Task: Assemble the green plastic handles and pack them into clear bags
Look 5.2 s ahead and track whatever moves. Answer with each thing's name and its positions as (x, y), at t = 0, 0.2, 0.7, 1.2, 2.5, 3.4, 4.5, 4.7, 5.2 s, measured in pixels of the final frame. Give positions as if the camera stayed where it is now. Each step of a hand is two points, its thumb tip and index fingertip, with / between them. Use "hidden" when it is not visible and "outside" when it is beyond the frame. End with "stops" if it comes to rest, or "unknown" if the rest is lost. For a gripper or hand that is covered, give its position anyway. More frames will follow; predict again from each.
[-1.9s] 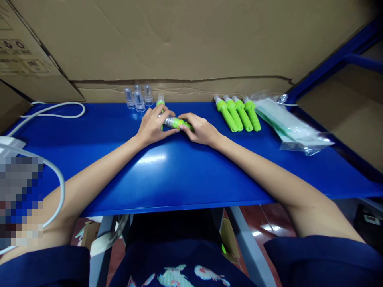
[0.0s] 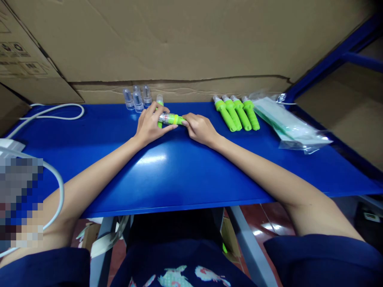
right hand: (183, 122)/(179, 120) (182, 121)/(179, 121) (181, 128)/(178, 115) (181, 122)/(179, 121) (180, 124)/(179, 119) (180, 124)/(180, 116) (182, 120)/(181, 112) (181, 122)/(182, 117) (180, 123)/(182, 121)

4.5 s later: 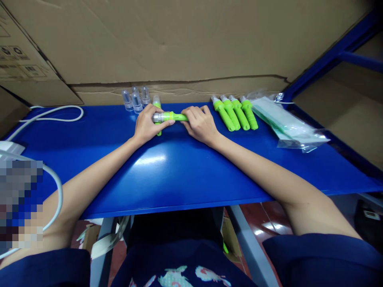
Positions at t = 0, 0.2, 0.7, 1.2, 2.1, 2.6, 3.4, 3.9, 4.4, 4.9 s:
green plastic handle with clear cap: (171, 116) (171, 117) (171, 118) (171, 117) (171, 118) (172, 119) (172, 120) (172, 119) (177, 112) (181, 111)
green plastic handle with clear cap: (157, 109) (157, 109) (157, 109) (157, 109) (157, 109) (157, 109) (157, 109) (157, 109) (157, 109) (159, 117)
left hand: (174, 122)/(163, 114) (174, 123)/(164, 115) (175, 125)/(165, 115) (174, 123)/(164, 114) (174, 124)/(165, 115) (176, 126)/(166, 114) (176, 124)/(165, 116) (175, 127)/(165, 111) (172, 121)/(160, 105) (166, 119)/(159, 105)
right hand: (180, 120)/(180, 113) (179, 122)/(181, 117) (179, 124)/(181, 121) (178, 123)/(179, 114) (180, 123)/(179, 118) (179, 123)/(179, 118) (176, 125)/(178, 117) (178, 123)/(178, 116) (184, 117)/(184, 111) (189, 116)/(187, 105)

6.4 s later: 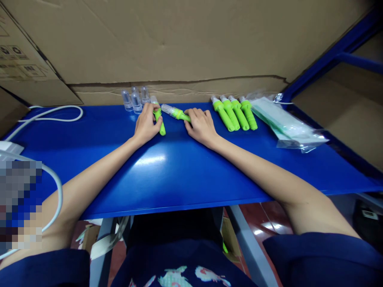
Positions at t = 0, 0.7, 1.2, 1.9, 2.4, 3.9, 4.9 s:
green plastic handle with clear cap: (178, 114) (183, 114) (187, 121) (177, 123) (182, 124) stops
green plastic handle: (223, 114) (223, 114) (223, 114) (223, 114) (223, 114) (217, 111) (199, 114)
clear plastic cap: (136, 103) (136, 103) (136, 103) (136, 103) (136, 103) (137, 102) (145, 100)
left hand: (160, 118)/(159, 110) (164, 117)/(160, 110) (163, 117)/(160, 110) (164, 117)/(161, 111) (163, 113)/(157, 105) (149, 117)/(145, 99) (154, 104)/(145, 91)
right hand: (187, 121)/(184, 114) (187, 118)/(187, 113) (185, 117)/(188, 118) (180, 122)/(179, 119) (185, 117)/(183, 113) (206, 113)/(210, 104) (195, 117)/(193, 106)

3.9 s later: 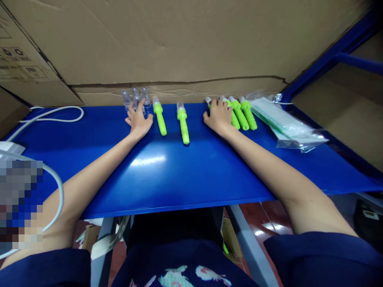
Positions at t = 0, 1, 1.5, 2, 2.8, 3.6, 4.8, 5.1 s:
green plastic handle: (217, 112) (199, 114) (188, 115) (186, 118) (185, 119) (183, 117) (181, 122) (179, 127)
clear plastic cap: (137, 102) (145, 100) (146, 103) (159, 108) (165, 112) (164, 111) (168, 122) (166, 126)
left hand: (149, 118)/(145, 100) (154, 105)/(146, 91) (159, 101)/(144, 90) (174, 115)/(160, 98) (173, 116)/(165, 106) (169, 117)/(163, 106) (176, 131)/(175, 115) (177, 133)/(171, 121)
right hand: (206, 113)/(210, 104) (195, 117)/(193, 106) (184, 120)/(178, 108) (176, 127)/(176, 109) (178, 125)/(178, 108) (180, 123)/(179, 114) stops

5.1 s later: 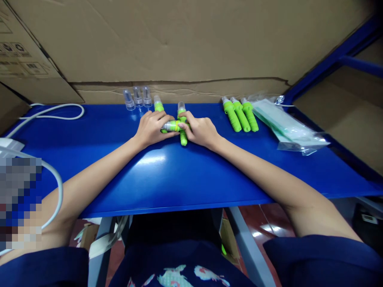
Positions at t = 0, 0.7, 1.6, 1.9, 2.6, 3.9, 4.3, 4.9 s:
green plastic handle: (180, 127) (177, 112) (176, 119) (176, 119) (176, 119) (178, 124) stops
clear plastic cap: (167, 126) (159, 117) (159, 122) (160, 122) stops
left hand: (178, 133)/(172, 121) (172, 116)/(163, 118) (174, 124)/(164, 119) (174, 124)/(164, 120) (173, 123)/(163, 120) (176, 130)/(165, 121) (174, 128)/(165, 121) (174, 124)/(167, 119)
right hand: (181, 124)/(181, 117) (183, 116)/(185, 103) (184, 119)/(187, 115) (185, 119)/(187, 116) (184, 120)/(186, 115) (183, 127)/(187, 122) (183, 126)/(186, 123) (178, 127)/(183, 119)

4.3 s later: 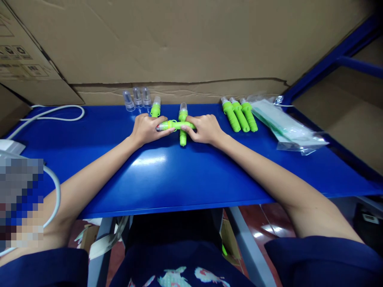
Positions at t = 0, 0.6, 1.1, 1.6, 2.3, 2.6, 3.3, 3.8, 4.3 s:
right hand: (182, 127)/(185, 123) (178, 128)/(183, 119) (178, 128)/(183, 125) (177, 127)/(182, 118) (179, 129)/(180, 119) (180, 126)/(182, 124) (179, 126)/(182, 124) (178, 128)/(176, 120) (178, 129)/(180, 126)

